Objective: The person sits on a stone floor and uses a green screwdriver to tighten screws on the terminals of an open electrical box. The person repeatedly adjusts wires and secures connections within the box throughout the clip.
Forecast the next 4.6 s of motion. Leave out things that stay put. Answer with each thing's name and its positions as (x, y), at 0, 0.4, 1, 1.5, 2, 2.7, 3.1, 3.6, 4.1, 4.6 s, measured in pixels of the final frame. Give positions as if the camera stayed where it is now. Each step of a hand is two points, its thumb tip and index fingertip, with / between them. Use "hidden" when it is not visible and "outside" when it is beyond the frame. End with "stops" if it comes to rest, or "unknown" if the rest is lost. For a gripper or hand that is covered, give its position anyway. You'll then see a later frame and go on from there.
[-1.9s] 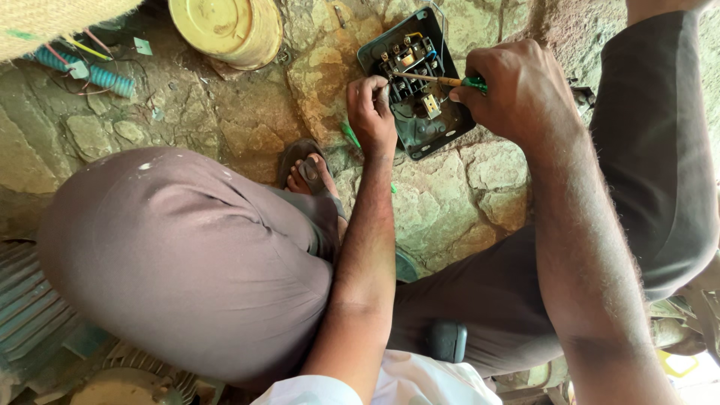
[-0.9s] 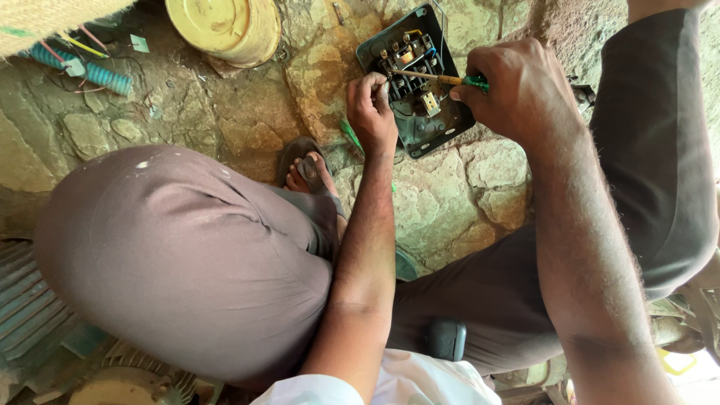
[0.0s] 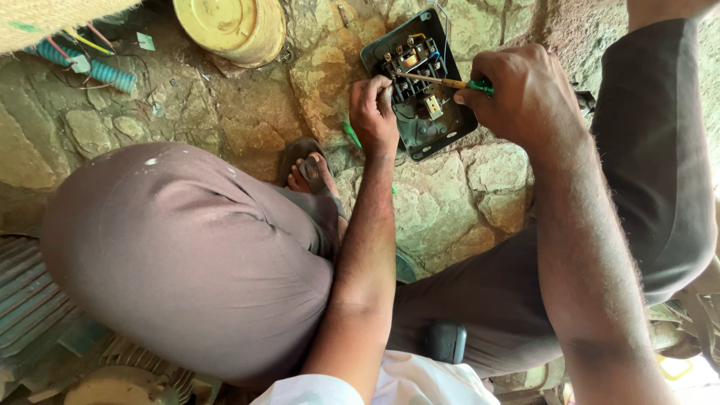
green-handled screwdriver: (452, 83) (452, 81) (450, 81) (453, 80) (442, 81) (412, 65) (403, 62) stops
right hand: (458, 98)/(482, 89) (458, 96)/(483, 85) (457, 96)/(479, 86) (461, 93)/(484, 85) (449, 92)/(469, 88) (429, 64)/(448, 71) (428, 60)/(445, 62) (434, 47)/(455, 55) (421, 61)/(467, 53) (436, 54)/(425, 48)

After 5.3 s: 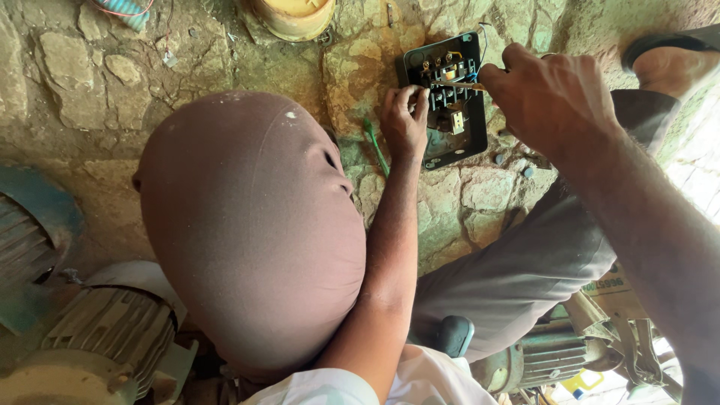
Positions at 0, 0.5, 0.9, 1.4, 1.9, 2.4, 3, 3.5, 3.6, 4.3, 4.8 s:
right hand: (507, 85)/(497, 82) (508, 86)/(496, 83) (507, 91)/(501, 82) (500, 96)/(508, 93) (494, 86)/(517, 91) (490, 105)/(499, 84) (505, 98)/(515, 91) (492, 112)/(506, 105) (491, 106)/(498, 99) (492, 88)/(511, 86) (493, 106)/(504, 106)

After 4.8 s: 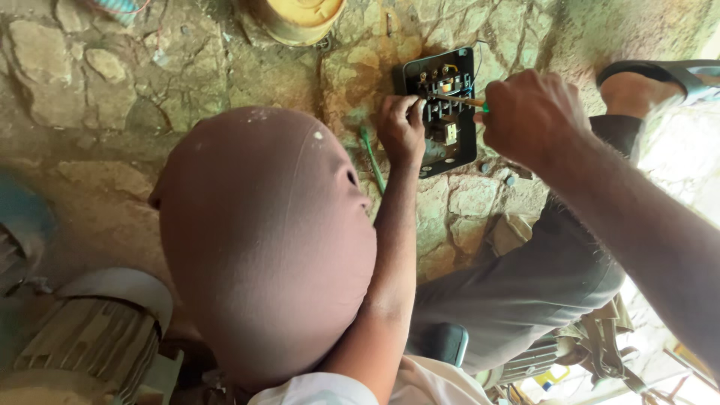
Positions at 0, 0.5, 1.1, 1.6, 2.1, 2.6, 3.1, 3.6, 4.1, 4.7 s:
green-handled screwdriver: (475, 102) (493, 118) (625, 273) (626, 350) outside (695, 269) (651, 171) (556, 114) (539, 111) (520, 146)
open dark metal electrical box: (441, 113) (441, 113) (441, 113) (441, 113) (441, 113) (441, 113) (436, 116) (460, 93) (518, 83) (515, 80)
left hand: (420, 97)/(415, 98) (426, 99)/(422, 97) (437, 111)/(426, 91) (441, 107)/(434, 86) (437, 94)/(431, 78) (406, 105)/(394, 88) (400, 130)/(379, 95) (415, 118)/(393, 78) (452, 91)/(459, 74) (462, 101)/(473, 68)
right hand: (493, 117)/(503, 117) (500, 137)/(514, 135) (604, 294)/(619, 289) (598, 370)/(625, 358) outside (638, 213)/(659, 208) (626, 195)/(643, 190) (558, 137)/(576, 126) (554, 133)/(563, 131) (531, 158)/(556, 159)

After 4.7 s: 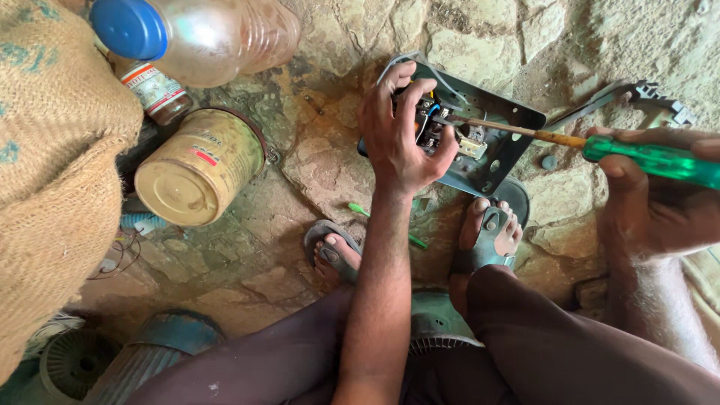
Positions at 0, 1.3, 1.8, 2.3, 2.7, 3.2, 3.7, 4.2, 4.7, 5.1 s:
green-handled screwdriver: (583, 144) (548, 168) (538, 173) (552, 164) (555, 162) (559, 161) (557, 160) (559, 160) stops
open dark metal electrical box: (454, 127) (459, 131) (462, 131) (466, 126) stops
left hand: (447, 125)/(430, 83) (457, 117)/(426, 87) (441, 123)/(434, 96) (440, 116)/(438, 107) (441, 117)/(438, 109) (443, 112)/(439, 106) (438, 116)/(436, 112) (437, 109)/(428, 109) (437, 109)/(430, 106) (442, 111)/(435, 107)
right hand: (614, 159)/(682, 141) (567, 183)/(637, 179) (553, 198)/(617, 195) (596, 200)/(647, 179) (604, 189)/(639, 175) (608, 190)/(648, 174) (606, 184)/(647, 169) (612, 184)/(652, 166) (617, 185)/(652, 170) (618, 179)/(649, 169)

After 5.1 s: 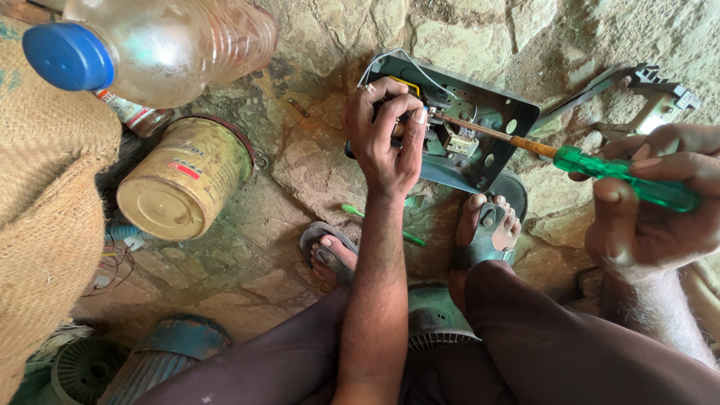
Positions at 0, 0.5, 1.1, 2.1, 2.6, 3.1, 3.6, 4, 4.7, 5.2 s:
green-handled screwdriver: (555, 153) (549, 160) (549, 156) (550, 162) (530, 171) (554, 162) (561, 160) (561, 162) (545, 166) (536, 169)
left hand: (425, 110)/(418, 105) (424, 113)/(420, 109) (426, 111)/(420, 109) (425, 111)/(420, 109) (423, 112)/(426, 108) (422, 109)/(418, 105) (427, 115)/(421, 126) (425, 114)/(423, 120) (425, 117)/(426, 113) (424, 117)/(425, 112)
right hand: (613, 174)/(646, 163) (592, 196)/(620, 183) (606, 198)/(620, 167) (579, 182)/(596, 164) (547, 192)/(558, 172) (572, 192)/(593, 170) (580, 188)/(602, 173) (581, 197)/(601, 174) (569, 198)/(584, 180) (562, 198)/(575, 180)

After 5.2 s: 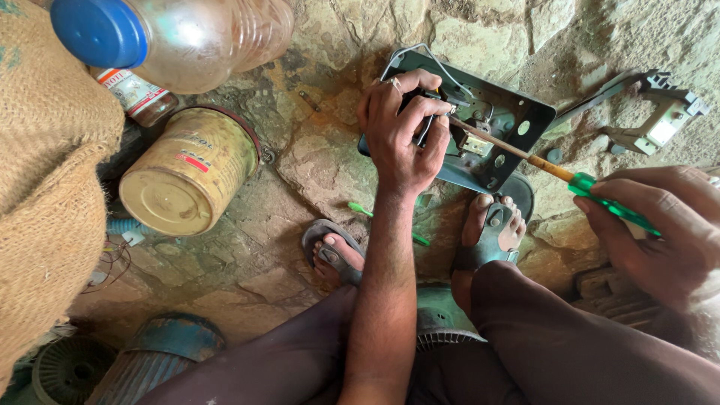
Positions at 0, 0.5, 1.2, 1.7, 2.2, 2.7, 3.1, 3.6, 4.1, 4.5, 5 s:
green-handled screwdriver: (557, 171) (562, 169) (564, 165) (568, 157) (564, 166) (557, 173) (565, 170) (558, 171) (556, 171) (555, 170) (562, 163)
right hand: (582, 201)/(598, 184) (586, 199)/(605, 182) (589, 201)/(603, 181) (591, 183)/(612, 173) (589, 196)/(607, 183) (560, 197)/(576, 183) (570, 194)/(589, 180) (571, 194)/(593, 176) (570, 191)/(589, 181) (570, 187)/(588, 182) (562, 182)/(588, 165)

